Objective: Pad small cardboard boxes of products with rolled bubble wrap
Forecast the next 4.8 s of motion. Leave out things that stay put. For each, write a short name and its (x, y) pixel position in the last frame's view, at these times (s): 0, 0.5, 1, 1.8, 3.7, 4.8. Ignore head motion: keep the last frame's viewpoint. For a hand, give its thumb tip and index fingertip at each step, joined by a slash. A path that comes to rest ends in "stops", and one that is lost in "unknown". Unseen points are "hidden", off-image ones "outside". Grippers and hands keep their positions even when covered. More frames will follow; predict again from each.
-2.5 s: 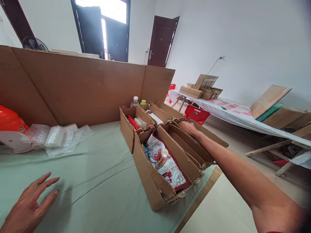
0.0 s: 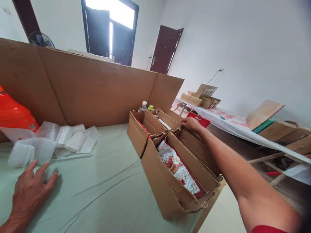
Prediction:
small cardboard box with white snack bag: (176, 175) (176, 175) (176, 175) (176, 175) (176, 175) (124, 228)
bubble wrap sheet: hidden hidden hidden (40, 133) (46, 140) (46, 140)

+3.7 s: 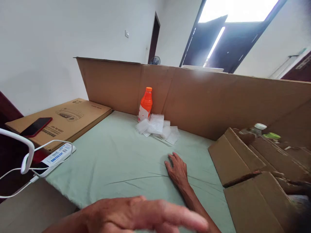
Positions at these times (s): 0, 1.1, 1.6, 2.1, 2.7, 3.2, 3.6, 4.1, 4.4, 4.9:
small cardboard box with white snack bag: (262, 206) outside (144, 166) (114, 138) (114, 138) (117, 139) (119, 139) (120, 129) (123, 130) (123, 130)
bubble wrap sheet: (143, 127) (143, 127) (143, 127) (143, 127) (144, 115) (166, 173) (170, 158) (170, 158) (170, 158) (194, 173)
left hand: outside/(191, 209) (132, 209)/(139, 187) unknown
right hand: (168, 161)/(168, 156) outside unknown

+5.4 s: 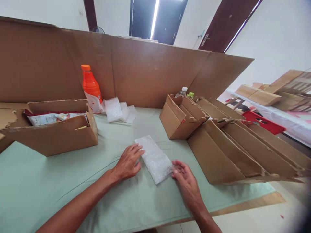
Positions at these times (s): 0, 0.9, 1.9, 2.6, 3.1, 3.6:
bubble wrap sheet: (155, 159) (128, 172) (126, 179) (126, 185) (105, 160) (86, 167)
left hand: (136, 163)/(144, 153) (124, 187)/(130, 168) (121, 180)/(125, 167) (120, 189)/(124, 161) (108, 172)/(110, 158) (87, 170)/(90, 154)
right hand: (174, 168)/(173, 162) (141, 185)/(138, 167) (136, 177)/(133, 170) (138, 183)/(136, 162) (117, 158)/(117, 153) unknown

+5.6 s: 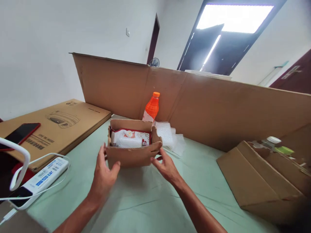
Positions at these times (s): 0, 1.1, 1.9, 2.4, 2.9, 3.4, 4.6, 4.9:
small cardboard box with white snack bag: (132, 144) (107, 131) (95, 104) (104, 108) stops
small cardboard box with red packets: (253, 181) (253, 181) (253, 181) (253, 181) (253, 181) (263, 187) (147, 156) (148, 154)
right hand: (152, 158)/(152, 149) (128, 155)/(131, 142) (129, 157)/(128, 148) (128, 157)/(125, 148) (135, 228)/(133, 225) (281, 187)/(278, 183) (185, 169)/(175, 166) (170, 137)/(170, 139)

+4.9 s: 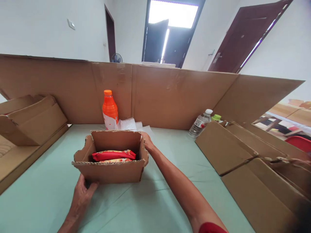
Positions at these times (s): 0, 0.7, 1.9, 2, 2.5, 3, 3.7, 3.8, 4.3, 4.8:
small cardboard box with red packets: (112, 157) (109, 157) (118, 147) stops
bubble wrap sheet: (128, 125) (172, 185) (170, 186) (170, 183) (169, 201) (173, 198) (182, 223) (181, 219) (179, 227) outside
left hand: (98, 178)/(93, 169) (93, 184)/(83, 168) (105, 174)/(91, 162) (103, 193)/(91, 176) outside/(132, 207) outside/(144, 199) outside/(157, 199) (161, 230)/(155, 198) outside/(159, 216) outside
right hand: (132, 132)/(133, 133) (181, 201)/(177, 191) (172, 174)/(170, 164) (179, 181)/(177, 170) (180, 196)/(172, 187) (186, 229)/(173, 214) outside/(190, 213) outside/(201, 223) outside (158, 218)/(148, 208)

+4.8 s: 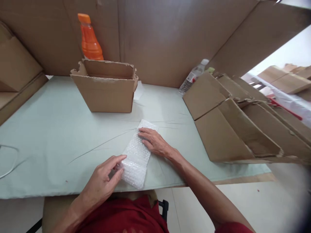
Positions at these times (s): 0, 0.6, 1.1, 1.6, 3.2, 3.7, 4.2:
small cardboard box with red packets: (107, 86) (107, 86) (107, 86) (107, 86) (107, 86) (112, 87) (109, 129)
bubble wrap sheet: (138, 155) (138, 151) (131, 153) (130, 159) (137, 155) hidden hidden
left hand: (122, 167)/(127, 158) (117, 165)/(124, 155) (117, 172)/(125, 163) (117, 174)/(125, 162) (116, 153)/(115, 133) (96, 91)/(104, 91) (77, 151)/(93, 147)
right hand: (144, 141)/(137, 136) (135, 190)/(129, 178) (147, 177)/(141, 170) (139, 171)/(132, 166) (140, 158)/(137, 156) unknown

